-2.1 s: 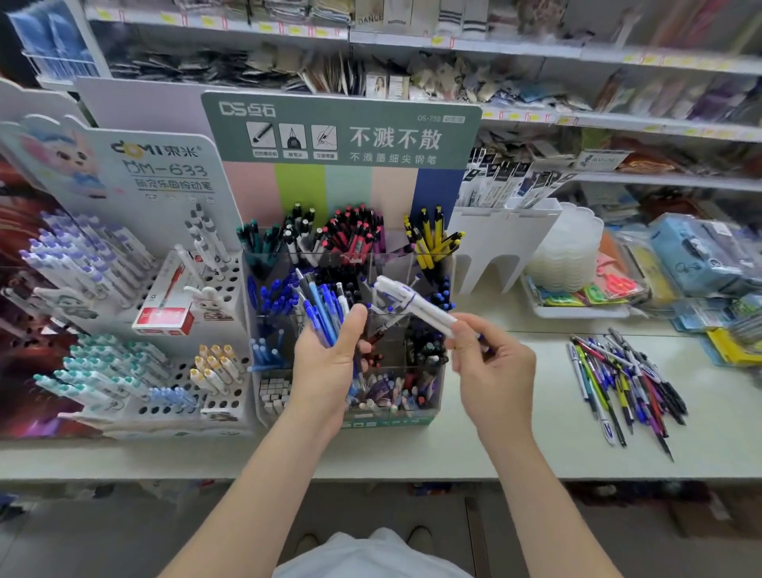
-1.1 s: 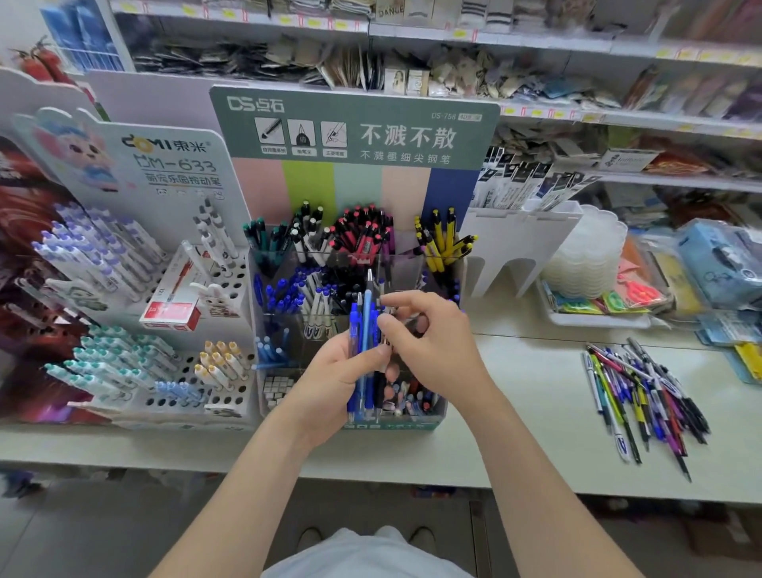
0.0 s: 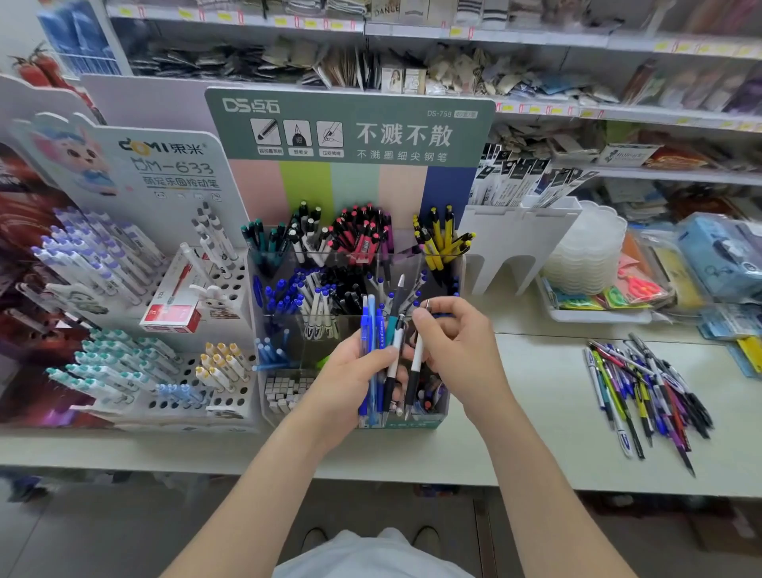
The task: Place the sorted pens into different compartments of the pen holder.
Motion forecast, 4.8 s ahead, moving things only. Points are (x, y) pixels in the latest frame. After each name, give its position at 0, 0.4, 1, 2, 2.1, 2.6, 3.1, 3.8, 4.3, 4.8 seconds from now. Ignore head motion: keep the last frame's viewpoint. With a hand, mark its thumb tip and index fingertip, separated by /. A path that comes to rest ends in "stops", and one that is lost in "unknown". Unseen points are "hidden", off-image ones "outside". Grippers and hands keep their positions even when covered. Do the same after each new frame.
black and white pens: (406, 364) (384, 351) (332, 198) hidden hidden hidden hidden hidden hidden hidden
teal and black pen: (389, 336) (367, 319) (273, 267) (315, 288) (324, 290) (283, 200) (263, 228) hidden hidden hidden
light blue pen: (368, 346) (346, 322) (267, 292) (288, 316) (291, 319) (267, 322) (263, 320) (290, 334) (336, 306) (344, 299)
blue ballpoint pens: (373, 348) (346, 320) (271, 302) (288, 313) (292, 315) (263, 319) (257, 321) (299, 326) (335, 299) (342, 295)
dark purple pen: hidden hidden hidden hidden hidden hidden hidden (314, 293) (407, 237) hidden
left hand: (395, 349)/(407, 342) (374, 318)/(379, 310) (283, 280)/(293, 276) (313, 320)/(320, 309) (316, 323)/(331, 309) (284, 305)/(283, 284) (265, 303)/(284, 284) (310, 322)/(320, 313) (343, 300)/(355, 272) (352, 293)/(357, 269)
right hand: (418, 310)/(421, 310) (383, 307)/(377, 305) (353, 170)/(360, 166) (310, 275)/(312, 295) (320, 272)/(316, 289) (314, 208)/(297, 195) (269, 212)/(280, 216) (323, 285)/(309, 294) (420, 251)/(409, 237) (412, 222)/(408, 225)

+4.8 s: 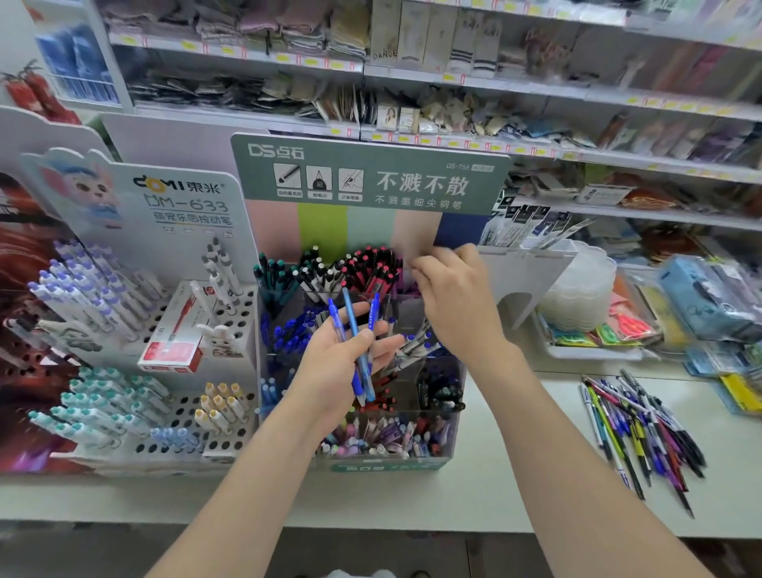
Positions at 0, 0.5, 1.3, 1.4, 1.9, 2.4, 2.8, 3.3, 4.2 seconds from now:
light blue pen: (357, 341) (350, 334) (248, 342) (257, 339) (248, 323) (246, 329) (256, 326) (305, 344) (293, 378)
blue ballpoint pens: (355, 337) (410, 344) (335, 280) (316, 277) (284, 335) (278, 332) hidden hidden hidden
left hand: (365, 335)/(370, 311) (360, 347)/(372, 324) (265, 351)/(263, 335) (270, 345)/(267, 318) (276, 331)/(262, 327) (236, 350)/(243, 336) (249, 348)/(258, 334) (308, 354)/(307, 345) (263, 417)/(271, 376)
right hand: (426, 266)/(421, 267) (408, 308)/(402, 310) (327, 276)/(333, 281) (308, 277)/(315, 278) (300, 320)/(307, 305) (294, 336)/(297, 309) (334, 326)/(336, 312) (314, 385)/(306, 383) (296, 385)/(292, 375)

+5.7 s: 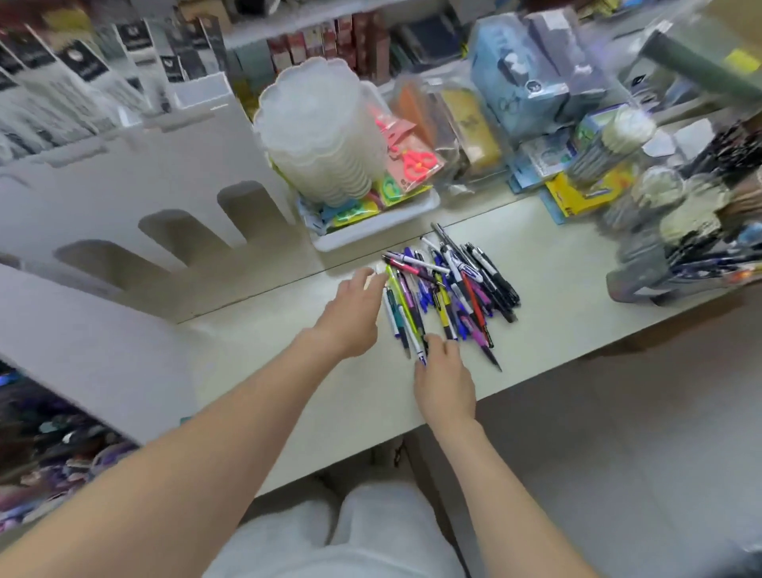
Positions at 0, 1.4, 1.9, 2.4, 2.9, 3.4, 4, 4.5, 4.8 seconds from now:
pair of white pens with blue trim: hidden hidden hidden (289, 309) (176, 393) outside outside outside outside
pink and black pen: hidden (364, 330) (346, 333) hidden hidden hidden hidden hidden hidden
lime green pen: (402, 307) (362, 336) (340, 342) (301, 310) (80, 360) outside outside outside outside
purple and black pen: hidden (360, 344) (338, 350) (309, 322) (91, 363) outside outside outside outside
teal and black pen: (396, 319) hidden hidden hidden (113, 398) outside outside outside outside
left hand: (358, 323)/(383, 276) (345, 340)/(358, 328) (315, 358)/(310, 316) (340, 309)/(335, 307) (98, 310)/(94, 321) outside outside outside outside
right hand: (423, 362)/(430, 340) (389, 342)/(383, 343) (381, 382)/(378, 371) (328, 370)/(330, 375) (241, 363)/(210, 383) outside outside outside outside

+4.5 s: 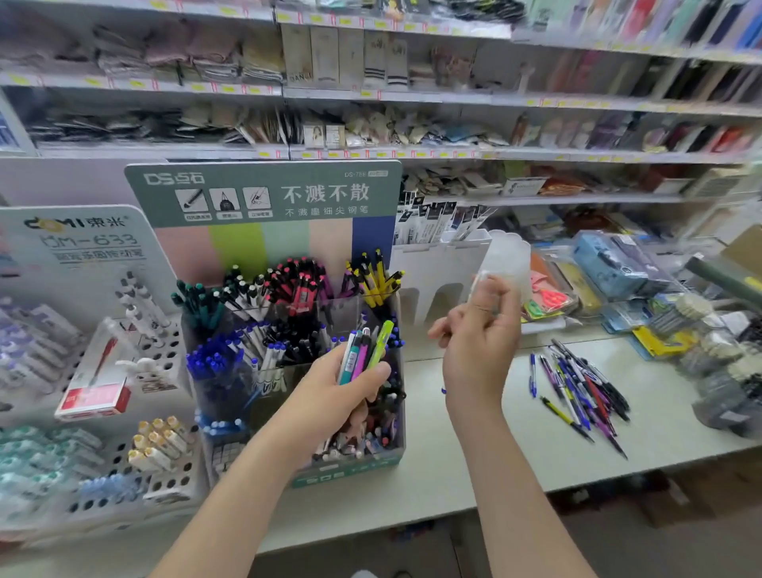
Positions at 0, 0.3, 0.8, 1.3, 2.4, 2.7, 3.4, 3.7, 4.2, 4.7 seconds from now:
pair of white pens with blue trim: (470, 310) (405, 356) (434, 333) (364, 396) (370, 334) (347, 345) (347, 351) hidden hidden hidden
pink and black pen: hidden hidden hidden hidden hidden hidden (297, 368) (313, 375) (364, 385) (377, 372)
lime green pen: (380, 346) (394, 395) (379, 346) (322, 361) (275, 348) (285, 354) (289, 373) (305, 385) (328, 393) (333, 384)
purple and black pen: (361, 358) (382, 400) (365, 361) (311, 375) (273, 359) (277, 365) (279, 376) (293, 384) (311, 399) (317, 397)
teal and black pen: (349, 362) (379, 393) (354, 365) (302, 382) (269, 367) (270, 372) (272, 382) (284, 386) (302, 399) (308, 386)
left hand: (387, 367)/(375, 373) (389, 405)/(391, 382) (391, 364)/(381, 371) (341, 369)/(347, 375) (318, 340)/(311, 348) (316, 368)/(314, 352) (314, 390)/(312, 354) (326, 397)/(325, 370) (344, 408)/(342, 371) (327, 365)/(343, 388)
right hand: (487, 282)/(467, 288) (390, 358)/(394, 372) (482, 318)/(469, 336) (372, 368)/(358, 359) (397, 321)/(388, 327) (361, 322)/(355, 324) (369, 345)/(358, 305) (344, 345)/(322, 316) (369, 344)/(378, 336) (384, 337)/(376, 329)

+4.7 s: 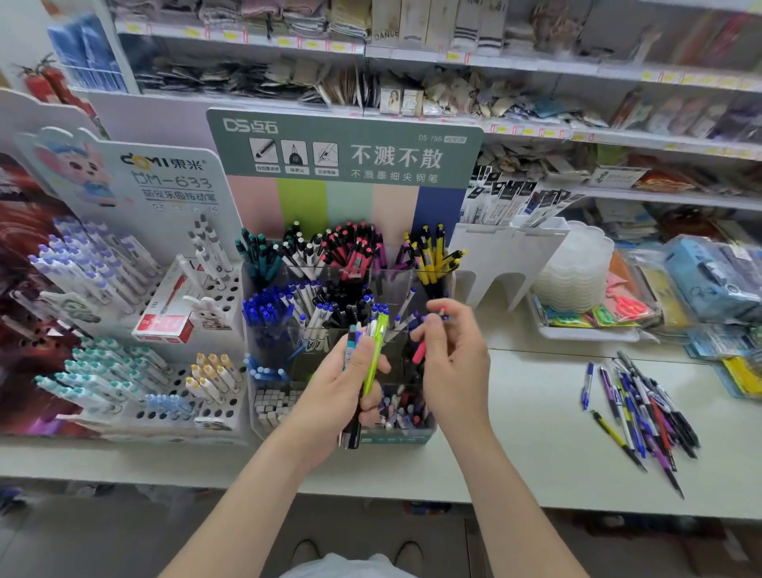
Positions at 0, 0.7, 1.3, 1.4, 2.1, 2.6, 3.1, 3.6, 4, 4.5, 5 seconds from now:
pink and black pen: (420, 350) (349, 255) hidden hidden hidden hidden hidden hidden hidden hidden hidden
white pen with blue trim: hidden (339, 313) (373, 331) (393, 325) (392, 313) (389, 323) hidden hidden hidden hidden hidden
lime green pen: (374, 354) (347, 337) (376, 342) (390, 339) (352, 303) (357, 316) (380, 312) (330, 362) (320, 368) (305, 376) (305, 376)
purple and black pen: (357, 364) (332, 355) (347, 359) (358, 357) (331, 370) (337, 377) (328, 391) (269, 385) (278, 384) (317, 364) (433, 227)
black pen: hidden hidden hidden hidden hidden hidden hidden (271, 406) (274, 403) (286, 384) (318, 345)
clear blue ballpoint pen: hidden (311, 329) (338, 335) (345, 341) (321, 333) (329, 345) (322, 356) (254, 389) (258, 392) (274, 373) (309, 348)
teal and black pen: (350, 352) (320, 343) (340, 350) (344, 357) (314, 342) (322, 354) (313, 362) (244, 384) (246, 384) (265, 362) (300, 345)
left hand: (372, 335)/(383, 360) (342, 330)/(349, 316) (363, 348)/(364, 323) (368, 356)/(373, 335) (337, 334)/(344, 318) (345, 347)/(350, 328) (339, 352)/(348, 340) (265, 371)/(266, 335) (272, 370)/(268, 334) (285, 354)/(296, 325) (317, 317)/(317, 299)
right hand: (433, 317)/(426, 307) (352, 244)/(360, 239) (384, 290)/(383, 323) (415, 281)/(400, 303) (413, 315)/(397, 300) (395, 299)/(393, 291) (375, 312)/(369, 311) (344, 370)/(340, 365) (318, 353)/(313, 356) (311, 391)/(314, 371) (422, 235)/(447, 195)

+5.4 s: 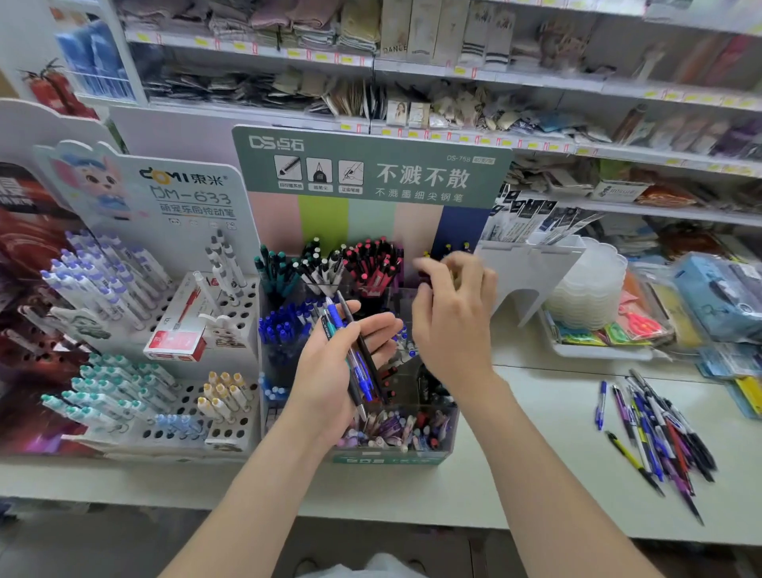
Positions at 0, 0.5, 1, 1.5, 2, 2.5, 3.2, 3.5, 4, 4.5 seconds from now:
black pen: (362, 348) (431, 324) hidden hidden hidden hidden hidden hidden hidden hidden
clear blue ballpoint pen: (350, 350) (321, 370) (321, 373) (375, 347) (431, 341) (284, 318) hidden hidden hidden hidden
teal and black pen: (341, 355) (312, 369) (317, 386) (332, 378) (325, 372) (278, 390) (333, 241) hidden hidden hidden
left hand: (353, 326)/(359, 310) (324, 348)/(330, 335) (310, 342)/(327, 342) (332, 334)/(358, 336) (343, 358)/(349, 369) (266, 359)/(278, 352) (252, 337)/(262, 319) (259, 360)/(278, 347) (264, 374)/(286, 365) (322, 445)/(336, 450)
right hand: (429, 286)/(425, 270) (455, 335)/(444, 327) (366, 321)/(368, 317) (390, 356)/(384, 339) (448, 336)/(442, 330) (294, 315)/(307, 304) (321, 243)/(323, 249) (288, 248)/(306, 249) (305, 282)/(288, 236) (359, 443)/(337, 435)

